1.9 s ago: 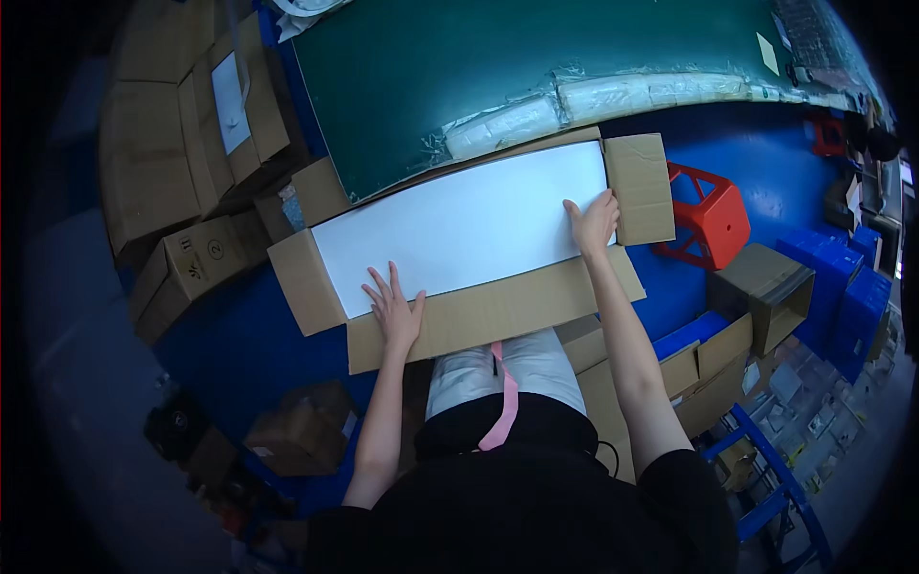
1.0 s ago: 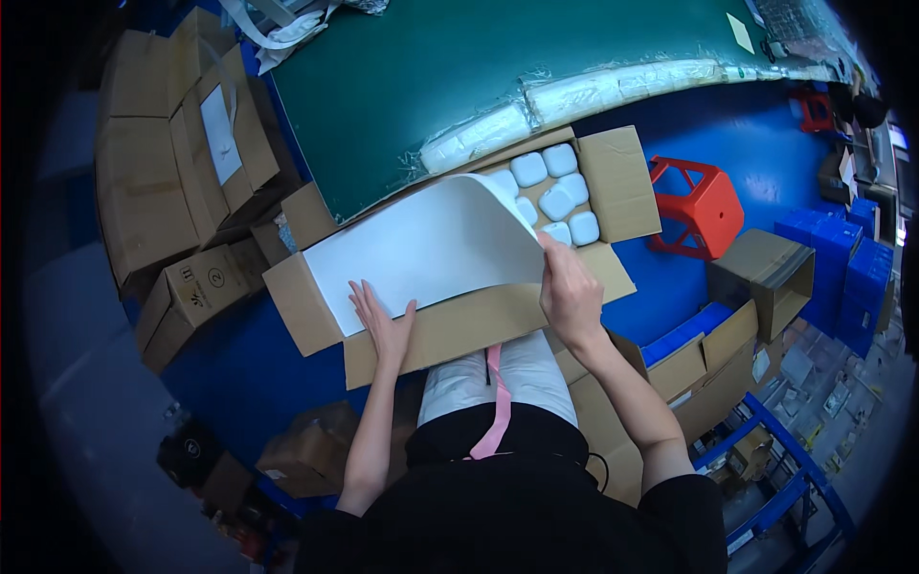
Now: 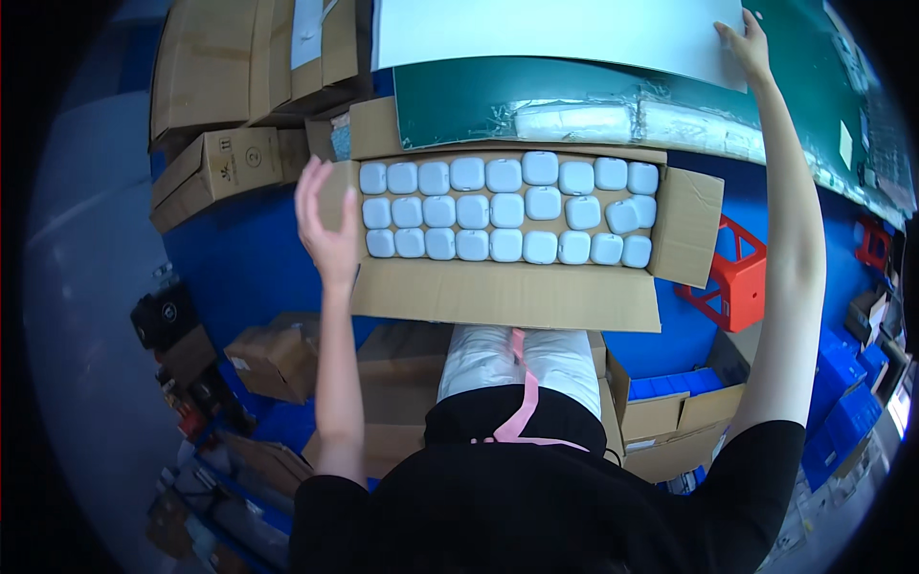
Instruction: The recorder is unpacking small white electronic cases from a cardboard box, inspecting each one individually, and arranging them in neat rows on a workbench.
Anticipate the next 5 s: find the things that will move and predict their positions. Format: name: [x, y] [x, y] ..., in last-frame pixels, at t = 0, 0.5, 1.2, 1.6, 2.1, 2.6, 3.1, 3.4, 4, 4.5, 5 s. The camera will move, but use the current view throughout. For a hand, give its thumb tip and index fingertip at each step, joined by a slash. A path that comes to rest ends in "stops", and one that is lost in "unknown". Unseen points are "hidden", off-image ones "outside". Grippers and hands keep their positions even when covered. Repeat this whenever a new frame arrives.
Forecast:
cardboard tray of white cases: [505, 210] [505, 210] [505, 210] [505, 210] [505, 210] [517, 189] [545, 180] [561, 187] [574, 185] [557, 188] [555, 215]
left hand: [354, 193]/[333, 167] [525, 304]/[524, 289] [562, 278]/[564, 263] [648, 228]/[662, 216] [652, 220]/[664, 213] [659, 222]/[674, 211] [684, 209]/[712, 205] [677, 207]/[699, 207] [683, 207]/[691, 207] [668, 207]/[694, 204] [445, 199]/[439, 187]
right hand: [719, 26]/[734, 13] [688, 149]/[693, 129] [642, 223]/[655, 197] [642, 243]/[664, 231] [651, 241]/[656, 239] [653, 224]/[657, 229] [668, 223]/[666, 228] [682, 236]/[680, 245] [697, 239]/[692, 228] [662, 227]/[667, 210] [680, 247]/[680, 234]

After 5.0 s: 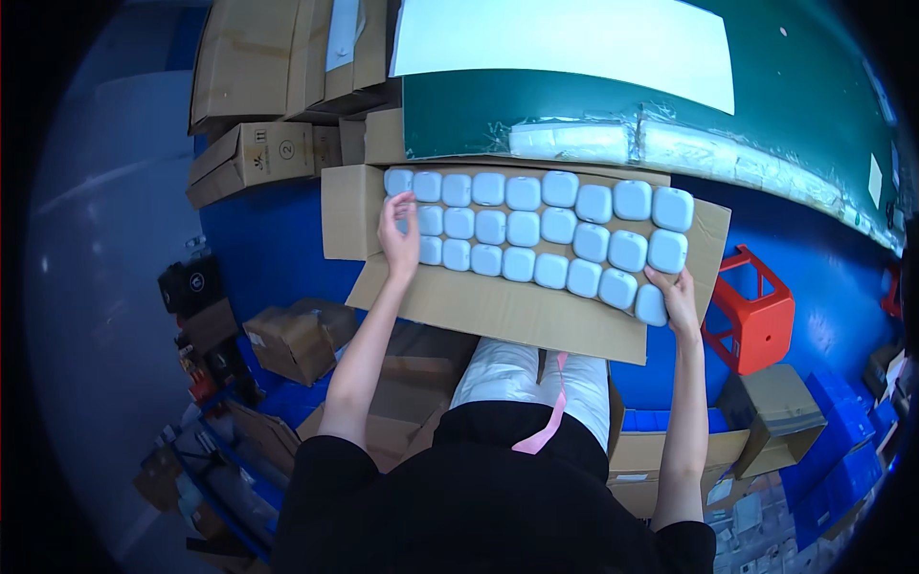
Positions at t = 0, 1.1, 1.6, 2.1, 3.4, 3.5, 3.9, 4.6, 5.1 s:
cardboard tray of white cases: [526, 228] [533, 229] [538, 223] [658, 205] [817, 116] [840, 121] [822, 116] stops
left hand: [414, 208]/[411, 196] [397, 221]/[395, 221] [401, 217]/[400, 214] [451, 207]/[440, 202] [795, 72]/[759, 56] [803, 81]/[765, 71] [650, 184]/[649, 176] [572, 261]/[584, 245] [615, 235]/[636, 215]
right hand: [649, 269]/[656, 255] [656, 265]/[667, 257] [669, 263]/[681, 249] [817, 244]/[806, 227] [888, 166]/[889, 166] unknown

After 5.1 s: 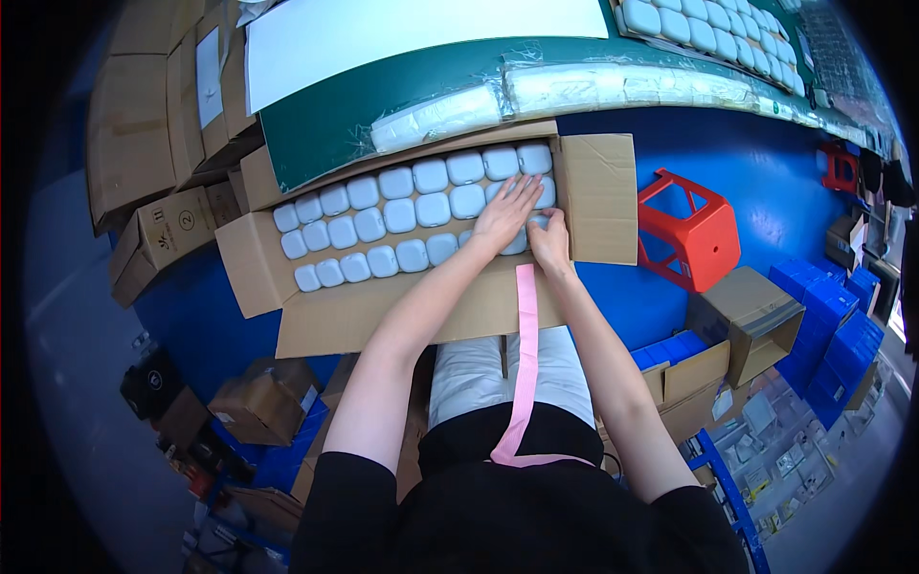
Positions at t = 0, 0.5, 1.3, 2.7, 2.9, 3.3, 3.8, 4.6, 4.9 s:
cardboard tray of white cases: [405, 215] [408, 210] [438, 199] [414, 231] [438, 228] [443, 227] stops
left hand: [524, 211]/[540, 183] [526, 208]/[542, 182] [576, 175]/[589, 173] [309, 275]/[292, 264] [318, 263]/[310, 264] [338, 258]/[328, 261] stops
right hand: [534, 220]/[548, 211] [538, 198]/[544, 197] [555, 224]/[555, 222] [534, 231]/[548, 224] [566, 230]/[580, 223] [566, 230]/[584, 223] stops

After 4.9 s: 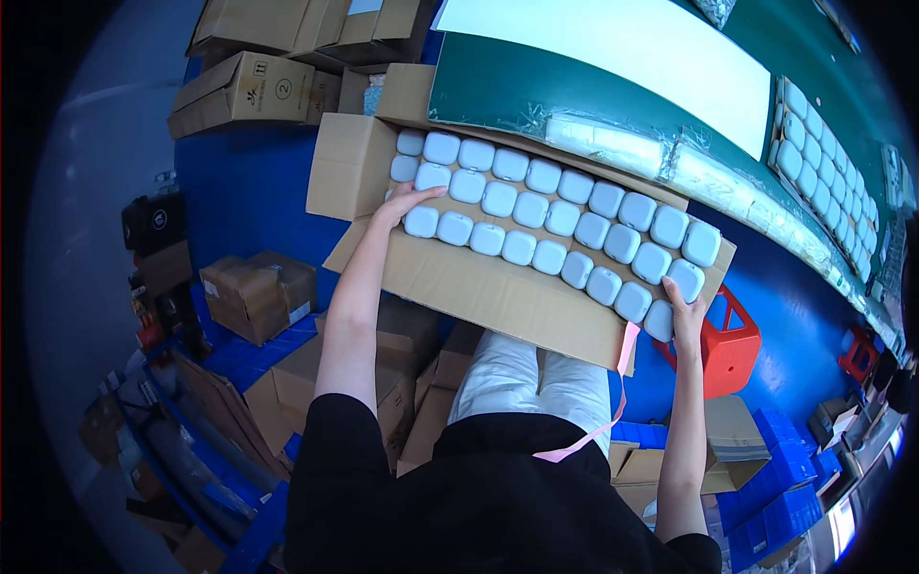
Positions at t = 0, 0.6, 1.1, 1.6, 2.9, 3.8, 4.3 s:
cardboard tray of white cases: [561, 218] [561, 216] [560, 214] [563, 215] [851, 202] [859, 185] [860, 192]
left hand: [443, 192]/[427, 189] [446, 196]/[427, 195] [447, 188]/[426, 191] [429, 193]/[408, 197] [860, 154]/[812, 133] [849, 145]/[816, 124] [851, 148]/[818, 121]
right hand: [668, 279]/[676, 281] [669, 277]/[678, 278] [668, 273]/[675, 274] [686, 284]/[696, 280] [905, 284]/[896, 281] unknown

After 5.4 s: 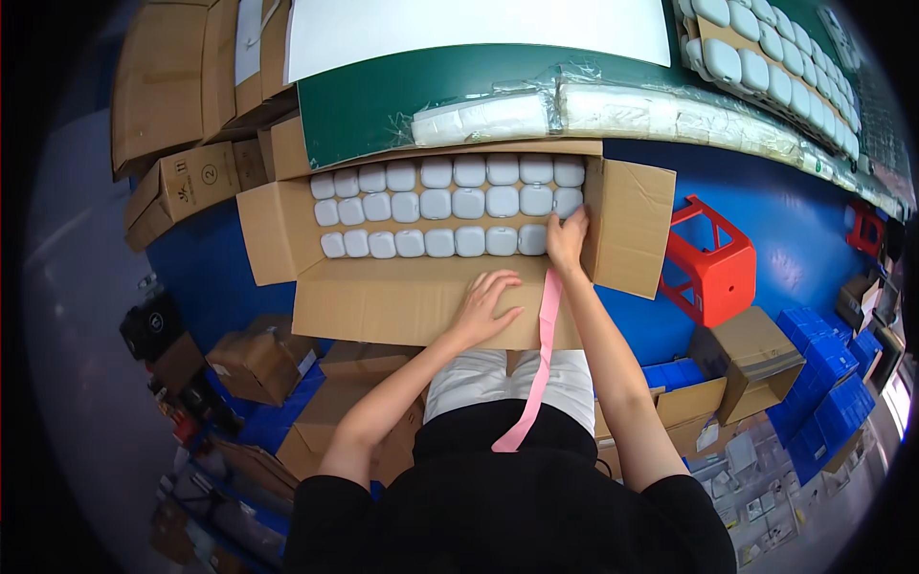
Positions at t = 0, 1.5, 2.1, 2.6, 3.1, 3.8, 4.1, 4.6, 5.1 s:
cardboard tray of white cases: [438, 205] [466, 175] [470, 181] [471, 182] [446, 204] [463, 217] stops
left hand: [514, 303]/[519, 283] [595, 187]/[605, 184] [580, 183]/[584, 184] [565, 183]/[568, 183] [554, 208]/[585, 190] [343, 229]/[333, 227] [349, 223]/[348, 228] [362, 227]/[358, 227] [352, 232]/[350, 231]
right hand: [553, 216]/[578, 207] [572, 220]/[567, 223] [579, 243]/[577, 234] [567, 213]/[584, 209] [535, 226]/[556, 212] [570, 242]/[582, 238] [565, 241]/[579, 235] [562, 237]/[576, 233] [569, 240]/[584, 233]

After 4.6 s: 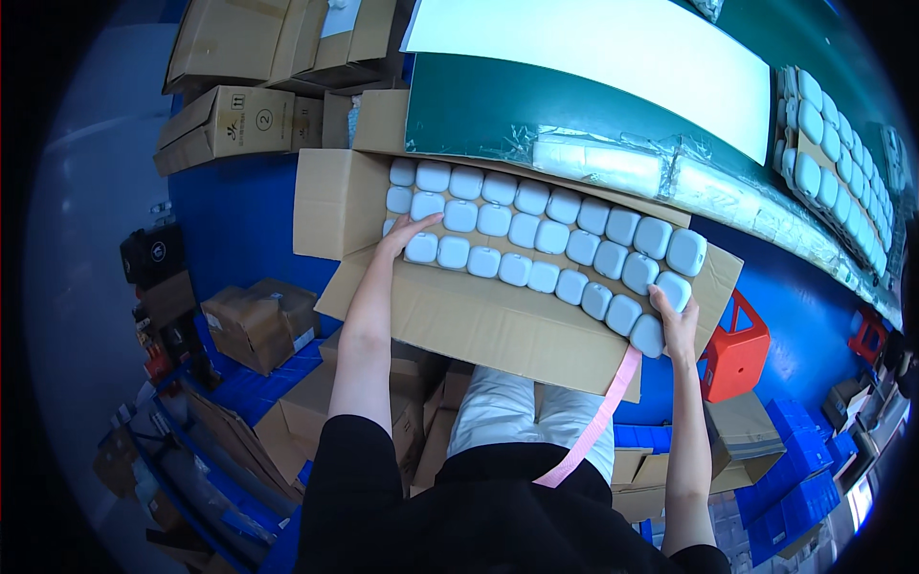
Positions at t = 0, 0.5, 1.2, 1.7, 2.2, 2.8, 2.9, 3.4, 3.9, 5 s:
cardboard tray of white cases: [551, 238] [551, 239] [555, 256] [750, 233] [853, 197] [854, 167] [851, 160] [838, 167] [834, 169] [810, 179]
left hand: [444, 217]/[430, 216] [437, 219]/[425, 217] [371, 303]/[346, 269] [820, 366]/[716, 292] unknown
right hand: [655, 290]/[661, 288] [662, 293]/[668, 290] [774, 371]/[768, 344] [897, 368]/[888, 344] unknown

